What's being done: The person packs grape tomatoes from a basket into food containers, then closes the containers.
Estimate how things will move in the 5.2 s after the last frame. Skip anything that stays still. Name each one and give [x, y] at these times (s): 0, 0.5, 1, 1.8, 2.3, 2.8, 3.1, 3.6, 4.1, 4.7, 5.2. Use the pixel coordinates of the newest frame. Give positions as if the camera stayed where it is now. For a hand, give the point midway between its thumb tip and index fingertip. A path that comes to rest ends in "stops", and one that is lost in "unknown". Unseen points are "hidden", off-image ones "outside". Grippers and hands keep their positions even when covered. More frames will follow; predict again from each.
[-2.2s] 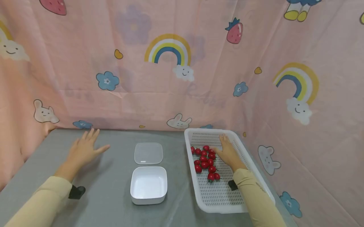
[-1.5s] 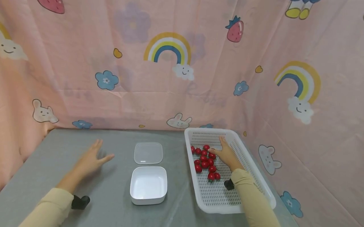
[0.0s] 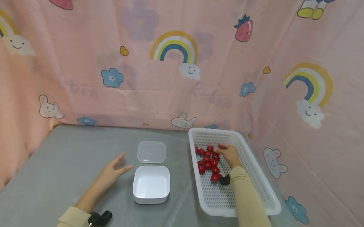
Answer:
red grape tomato: [216, 152] [216, 152] [216, 152] [216, 151] [217, 149] [216, 140] [213, 138] [208, 135] [194, 135] [179, 140] [170, 145]
left hand: [134, 159] [141, 162] [144, 164] [145, 167] stops
right hand: [222, 146] [221, 148] [221, 148] [221, 149] [222, 147] [222, 139] [220, 135] [213, 132] [200, 133] [184, 139] [175, 144]

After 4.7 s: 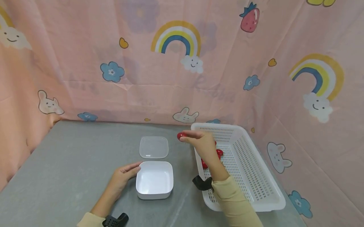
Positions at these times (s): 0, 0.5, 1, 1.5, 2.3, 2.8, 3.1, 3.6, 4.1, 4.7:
red grape tomato: [181, 136] [173, 142] [162, 149] [155, 159] [148, 169] [145, 172] [145, 174] [145, 174] [145, 175] [145, 178]
right hand: [187, 135] [178, 140] [168, 147] [160, 157] [151, 167] [150, 171] [150, 172] [150, 174] [150, 174] [150, 169]

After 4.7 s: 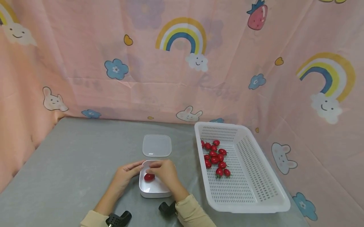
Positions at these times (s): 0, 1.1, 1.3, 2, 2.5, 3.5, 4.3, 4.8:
right hand: [154, 168] [172, 150] [182, 146] [214, 131] [222, 131] [224, 136] [221, 141] [220, 141]

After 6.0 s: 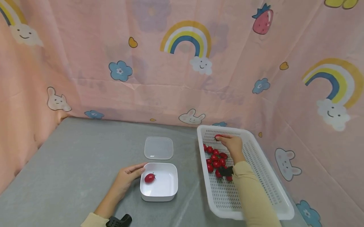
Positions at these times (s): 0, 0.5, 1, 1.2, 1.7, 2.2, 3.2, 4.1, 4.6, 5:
red grape tomato: [218, 137] [215, 134] [201, 132] [194, 135] [179, 142] [173, 147] [162, 154] [154, 168] [152, 169] [150, 170]
right hand: [223, 136] [221, 131] [207, 130] [200, 133] [185, 140] [180, 145] [169, 153] [160, 165] [157, 168] [156, 169]

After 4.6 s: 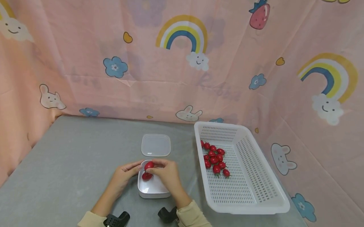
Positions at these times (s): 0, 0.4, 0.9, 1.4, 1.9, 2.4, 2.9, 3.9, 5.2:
red grape tomato: [149, 166] [148, 167] [148, 169] [147, 171] [146, 173] stops
right hand: [154, 165] [153, 166] [153, 168] [152, 170] [152, 172] [152, 172] [152, 171] [159, 159] [210, 132]

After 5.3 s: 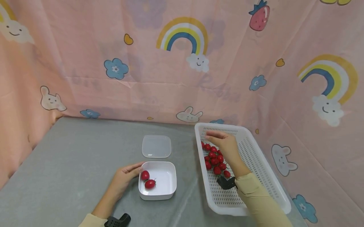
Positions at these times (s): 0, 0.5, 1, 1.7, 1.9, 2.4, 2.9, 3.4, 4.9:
red grape tomato: [203, 146] [203, 146] [203, 146] [203, 146] [203, 145] [204, 144] [203, 142] [205, 136] [192, 135]
right hand: [211, 134] [210, 134] [208, 137] [208, 141] [208, 141] [207, 144] [208, 142] [210, 134] [199, 133]

